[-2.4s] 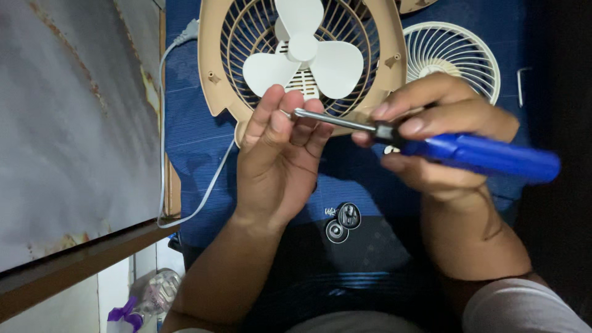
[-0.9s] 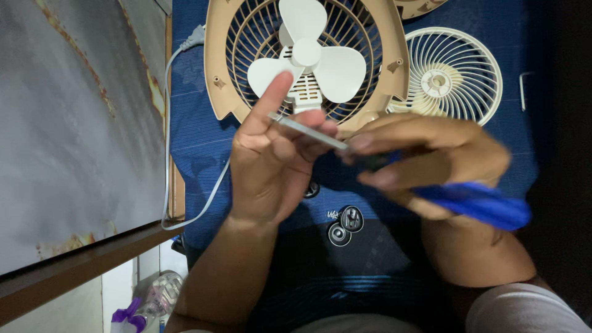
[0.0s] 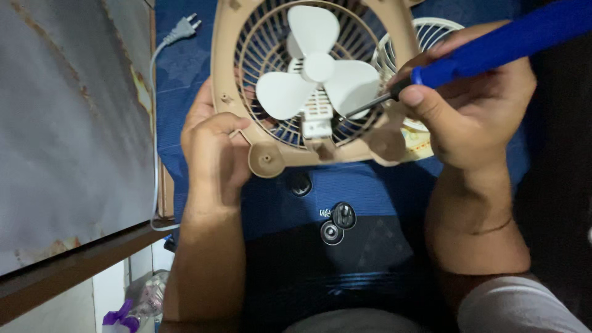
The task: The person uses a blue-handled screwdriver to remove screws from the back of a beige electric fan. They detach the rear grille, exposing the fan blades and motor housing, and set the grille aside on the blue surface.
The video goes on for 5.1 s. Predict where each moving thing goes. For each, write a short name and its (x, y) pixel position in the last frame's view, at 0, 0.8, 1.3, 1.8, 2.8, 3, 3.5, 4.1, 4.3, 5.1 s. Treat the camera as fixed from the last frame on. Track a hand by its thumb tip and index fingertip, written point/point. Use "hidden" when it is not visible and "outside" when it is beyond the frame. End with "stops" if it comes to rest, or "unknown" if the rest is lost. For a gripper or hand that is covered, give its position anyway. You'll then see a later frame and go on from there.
blue-handled screwdriver: (458, 65) (387, 87) (374, 87) (368, 99) (369, 125) (359, 125) (369, 126) (358, 130) (357, 136) (364, 129)
beige electric fan with white blades: (318, 68) (324, 79) stops
small silver screw: (338, 119) (333, 133) (328, 130) (334, 134) (329, 141) (327, 139) hidden hidden hidden hidden
left hand: (239, 121)/(236, 70) (307, 86)/(298, 32) (326, 88)/(323, 59) (301, 124)/(300, 102) (311, 115)/(326, 77) (358, 153)/(361, 97) (353, 129)/(366, 101) (369, 155)/(365, 72) (378, 164)/(370, 62) (373, 162)/(366, 54)
right hand: (405, 89)/(441, 58) (347, 125)/(367, 98) (337, 129)/(357, 102) (338, 139)/(353, 110) (346, 144)/(349, 126) (338, 145)/(345, 121) (390, 138)/(388, 104) (387, 138)/(378, 110) (369, 142)/(384, 117) (375, 158)/(394, 121)

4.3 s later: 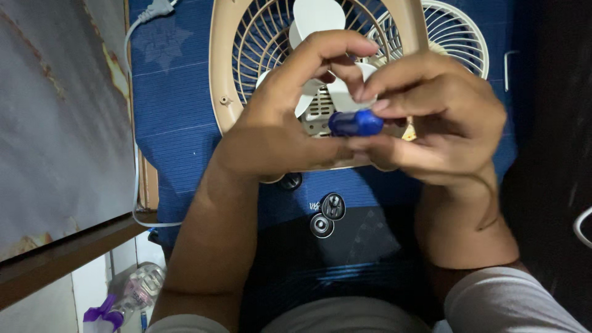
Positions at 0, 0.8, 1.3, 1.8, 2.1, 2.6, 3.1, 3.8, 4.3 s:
blue-handled screwdriver: (352, 124) (358, 117) (353, 125) (343, 125) (348, 123) (345, 122) (347, 123) (332, 130) (337, 127)
left hand: (373, 152)/(367, 46) (367, 151)/(364, 36) (351, 146)/(348, 34) (348, 145)/(348, 40) (358, 154)/(359, 31) (352, 160)/(360, 38) (320, 112)/(333, 22) (322, 86)/(294, 41) (317, 86)/(308, 33)
right hand: (364, 130)/(380, 104) (368, 147)/(388, 109) (373, 142)/(372, 108) (376, 137)/(371, 112) (347, 140)/(373, 98) (338, 142)/(370, 101) (335, 147)/(359, 109) (354, 138)/(350, 121) (354, 141)/(342, 115)

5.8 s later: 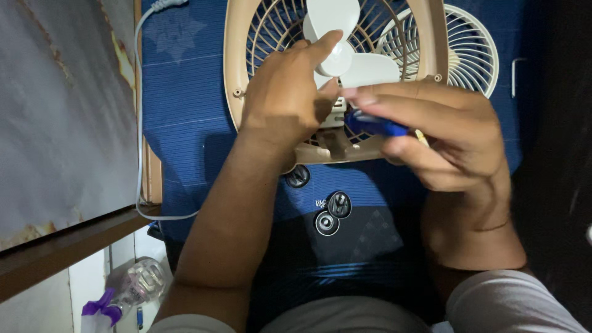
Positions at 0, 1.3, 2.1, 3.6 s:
blue-handled screwdriver: (372, 124) (386, 126) (402, 105) (339, 47)
beige electric fan with white blades: (336, 58) (339, 58) (338, 57) (284, 5)
left hand: (333, 83)/(337, 30) (335, 80)/(343, 26) (339, 80)/(337, 26) (298, 30)/outside
right hand: (375, 141)/(362, 108) (385, 149)/(393, 102) (409, 112)/(448, 77) (354, 53)/(343, 24)

